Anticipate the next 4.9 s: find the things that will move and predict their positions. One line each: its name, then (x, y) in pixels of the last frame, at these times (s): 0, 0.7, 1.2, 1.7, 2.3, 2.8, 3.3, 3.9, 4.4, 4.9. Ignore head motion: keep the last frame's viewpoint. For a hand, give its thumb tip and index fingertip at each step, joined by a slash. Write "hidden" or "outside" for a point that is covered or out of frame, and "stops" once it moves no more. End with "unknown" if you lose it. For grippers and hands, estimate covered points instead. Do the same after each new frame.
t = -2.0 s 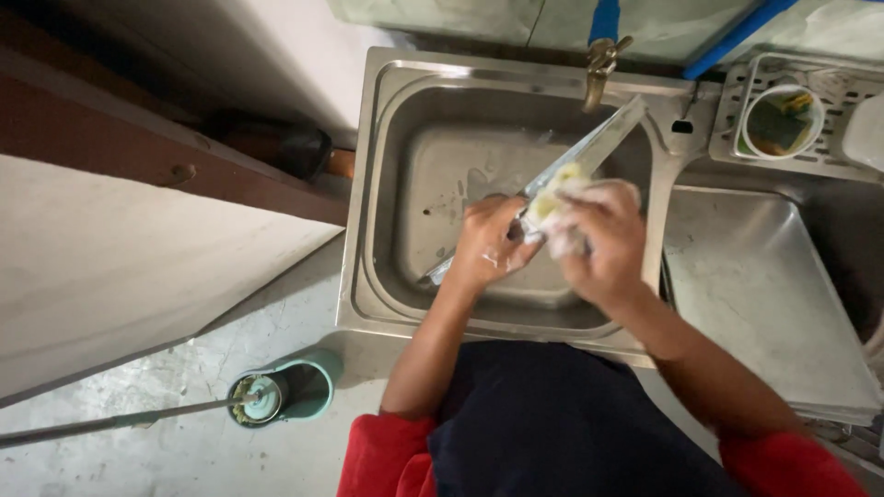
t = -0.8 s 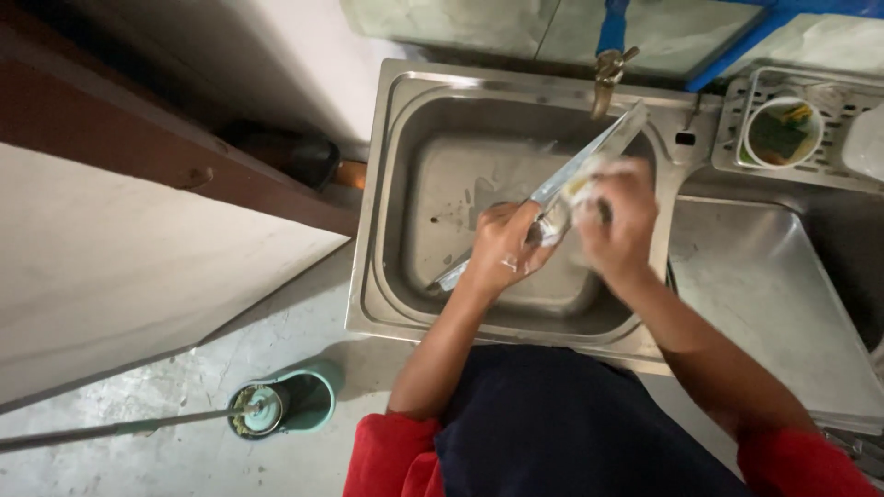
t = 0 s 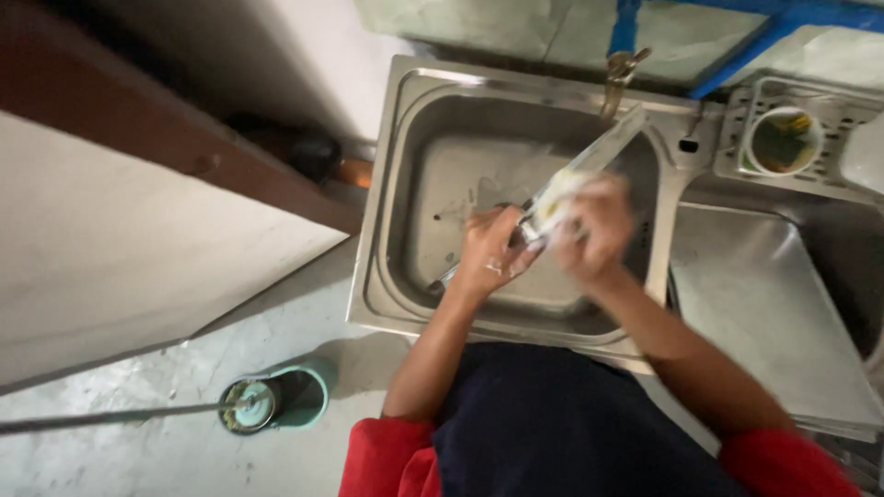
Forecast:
rectangular metal baking tray: (539, 204) (546, 195) (549, 193) (545, 191) (543, 184) (532, 178) (547, 189) (547, 177) (540, 181) (529, 205)
soapy yellow-green sponge: (561, 202) (531, 218) (534, 223) (523, 219) (528, 209) (514, 198) (521, 211) (514, 204) (634, 152) (599, 176)
left hand: (545, 236)/(526, 229) (538, 247)/(515, 235) (541, 249)/(515, 236) (532, 246)/(515, 229) (528, 244)/(503, 239) (493, 241)/(471, 233) (512, 245)/(503, 231) (511, 238)/(498, 216) (504, 208)/(506, 180) (530, 208)/(520, 194)
right hand: (556, 222)/(564, 218) (520, 234)/(521, 215) (531, 244)/(529, 220) (508, 252)/(517, 231) (534, 237)/(538, 230) (501, 221)/(512, 225) (510, 231)/(521, 236) (503, 218)/(513, 220) (624, 159)/(628, 163) (566, 192)/(588, 195)

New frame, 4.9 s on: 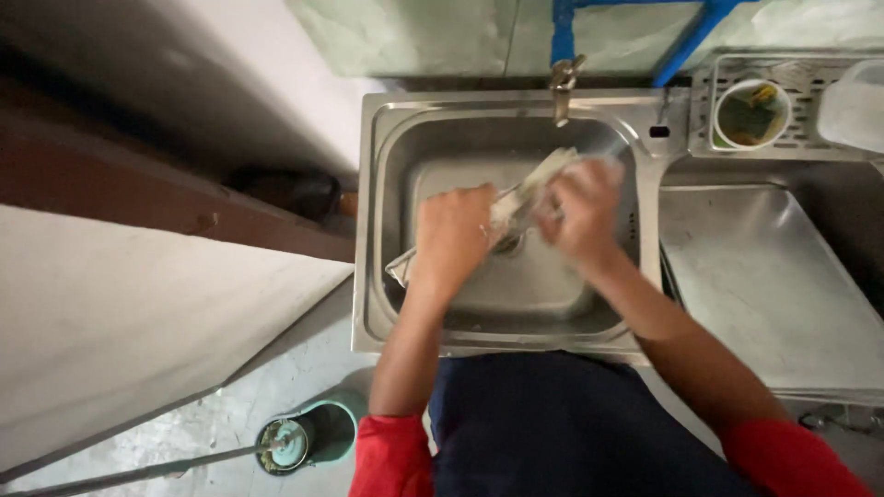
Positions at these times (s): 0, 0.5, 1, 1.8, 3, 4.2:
rectangular metal baking tray: (495, 217) (498, 219) (511, 199) (513, 205) stops
soapy yellow-green sponge: (555, 179) (543, 200) (577, 167) (537, 188) (578, 169) (580, 159)
left hand: (496, 220)/(484, 207) (483, 220)/(474, 219) (497, 211)/(487, 210) (503, 207)/(493, 211) (508, 214)/(496, 211) (490, 201)/(490, 211)
right hand: (525, 200)/(550, 198) (512, 217)/(526, 214) (551, 179)/(569, 187) (511, 206)/(526, 219) (558, 185)/(577, 198) (568, 182)/(574, 184)

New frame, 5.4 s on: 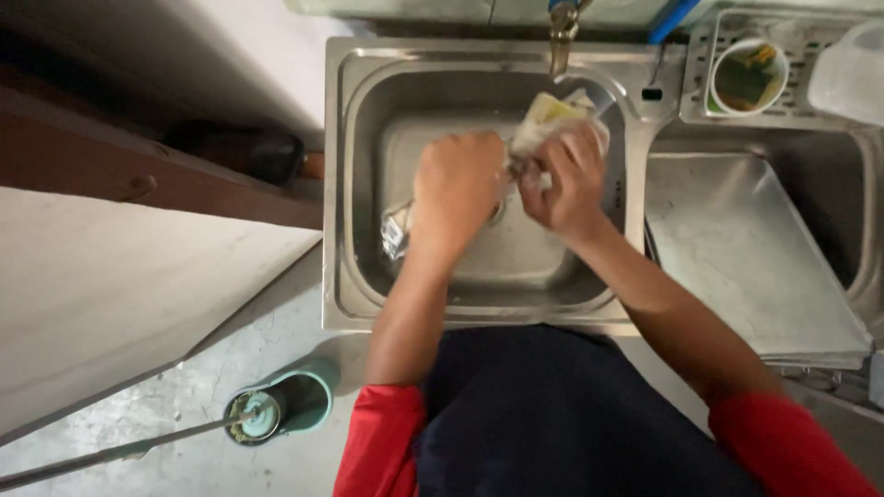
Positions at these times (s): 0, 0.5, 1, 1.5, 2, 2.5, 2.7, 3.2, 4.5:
rectangular metal baking tray: (503, 168) (506, 161) (479, 176) (479, 209) (477, 196) stops
soapy yellow-green sponge: (547, 124) (569, 114) (662, 149) (672, 192) (615, 223) (598, 232) (594, 229) (602, 222) (581, 211)
left hand: (492, 170)/(479, 174) (491, 166)/(479, 163) (495, 204)/(475, 158) (480, 230)/(496, 193) (549, 231)/(537, 188) (549, 225)/(531, 185) (542, 224)/(529, 191) (549, 229)/(526, 200) (544, 227)/(527, 189)
right hand: (526, 159)/(537, 167) (550, 140)/(552, 136) (708, 130)/(699, 123) (640, 194)/(687, 175) (600, 239)/(620, 206) (612, 247)/(613, 225) (617, 249)/(603, 221) (626, 237)/(608, 217) (610, 210)/(591, 202)

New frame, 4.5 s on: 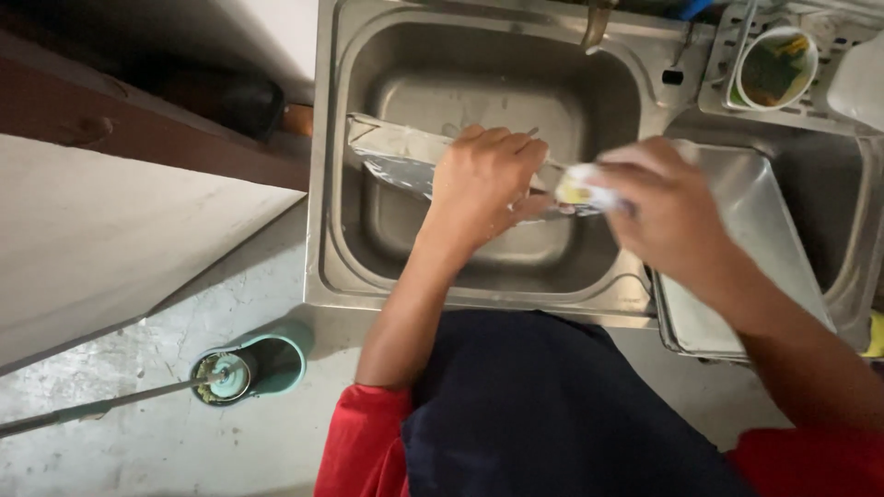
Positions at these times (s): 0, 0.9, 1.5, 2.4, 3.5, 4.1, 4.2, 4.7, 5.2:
soapy yellow-green sponge: (584, 188) (574, 186) (607, 197) (610, 190) (572, 171) (673, 187) (643, 196) (572, 191) (590, 190)
left hand: (544, 205)/(530, 161) (551, 202)/(525, 160) (563, 203)/(527, 163) (570, 202)/(524, 160) (547, 182)/(530, 151) (563, 196)/(528, 154) (565, 195)/(531, 150) (531, 192)/(530, 157) (548, 192)/(529, 147)
right hand: (615, 188)/(596, 178) (603, 175)/(578, 163) (631, 202)/(619, 183) (627, 197)/(616, 174) (598, 172)/(571, 154) (679, 193)/(688, 167) (657, 195)/(659, 176) (597, 186)/(581, 171) (621, 186)/(606, 171)

